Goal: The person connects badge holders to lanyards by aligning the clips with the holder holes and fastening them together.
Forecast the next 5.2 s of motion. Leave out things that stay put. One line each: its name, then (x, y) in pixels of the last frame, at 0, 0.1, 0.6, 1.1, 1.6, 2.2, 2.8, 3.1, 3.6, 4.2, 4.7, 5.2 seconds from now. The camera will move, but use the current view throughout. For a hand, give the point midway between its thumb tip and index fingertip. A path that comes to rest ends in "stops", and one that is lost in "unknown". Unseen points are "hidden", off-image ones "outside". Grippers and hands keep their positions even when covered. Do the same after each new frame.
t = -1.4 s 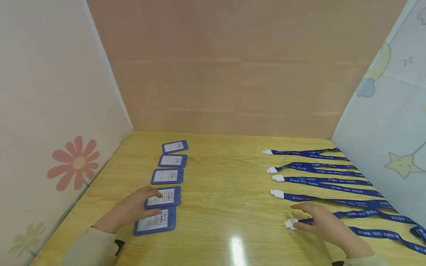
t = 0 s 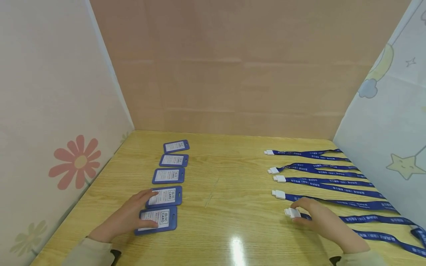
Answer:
blue lanyard with white clip: (359, 219) (358, 220) (353, 219) (351, 219) (351, 218) (347, 218) (344, 218) (343, 217) (338, 216) (335, 216) (328, 215) (321, 214)
left hand: (160, 212) (160, 213) (161, 218) (157, 226) (157, 226) (157, 225) (160, 224) stops
right hand: (297, 219) (295, 216) (290, 211) (287, 211) (286, 211) (282, 210) (276, 211) (276, 211) (271, 211) (266, 209) (260, 210) (253, 212)

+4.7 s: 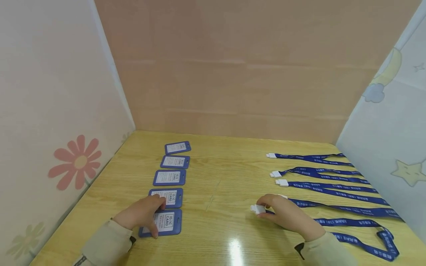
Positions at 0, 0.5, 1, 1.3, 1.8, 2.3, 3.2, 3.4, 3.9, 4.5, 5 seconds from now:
blue lanyard with white clip: (332, 222) (326, 222) (321, 221) (318, 221) (311, 221) (305, 221) (293, 222) (290, 222) (284, 222) (280, 221) (278, 220)
right hand: (262, 215) (255, 217) (250, 219) (248, 221) (240, 224) (234, 226) (222, 226) (220, 225) (216, 225) (211, 225) (209, 226)

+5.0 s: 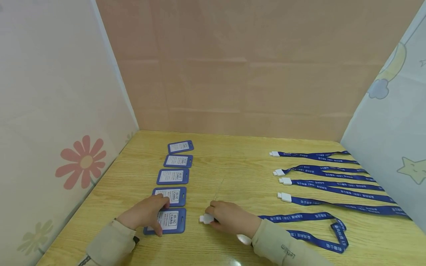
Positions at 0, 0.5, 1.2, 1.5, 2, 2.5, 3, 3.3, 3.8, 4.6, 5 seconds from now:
blue lanyard with white clip: (281, 218) (277, 220) (273, 219) (272, 219) (269, 219) (267, 218) stops
right hand: (212, 224) (207, 227) (202, 226) (199, 226) (196, 227) stops

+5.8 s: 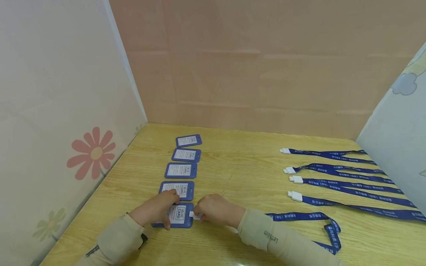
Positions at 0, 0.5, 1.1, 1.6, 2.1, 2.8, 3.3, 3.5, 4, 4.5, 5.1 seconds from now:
blue lanyard with white clip: (275, 217) (286, 217) (271, 217) stops
left hand: (176, 221) (176, 222) (175, 221) (180, 196) (181, 186) (179, 192) stops
right hand: (202, 224) (212, 217) (286, 193) (299, 193) (297, 194) (298, 199) (299, 201) (300, 200) (302, 194) (302, 187) (297, 183)

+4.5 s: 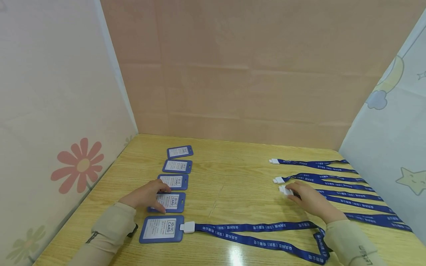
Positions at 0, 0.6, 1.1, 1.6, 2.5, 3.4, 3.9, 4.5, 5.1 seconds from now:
blue lanyard with white clip: (351, 216) (350, 216) (346, 216) (342, 215) (329, 213) (315, 211) (310, 211) (304, 210) (299, 210)
right hand: (291, 196) (286, 192) (280, 191) (275, 191) (261, 193) (246, 195) (241, 196) (235, 198) (229, 199)

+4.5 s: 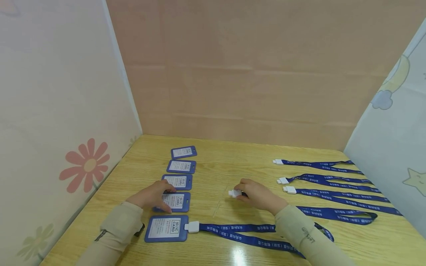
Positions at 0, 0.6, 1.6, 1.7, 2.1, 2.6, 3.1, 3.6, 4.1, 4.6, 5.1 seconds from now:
blue lanyard with white clip: (309, 211) (303, 210) (294, 210) (293, 210) (291, 209) (289, 209) (285, 209) (281, 209) (278, 209) (275, 209) (271, 209)
right hand: (239, 198) (233, 200) (225, 202) (224, 202) (222, 204) (220, 205) (216, 205) (212, 206) (209, 207) (205, 208) (201, 207)

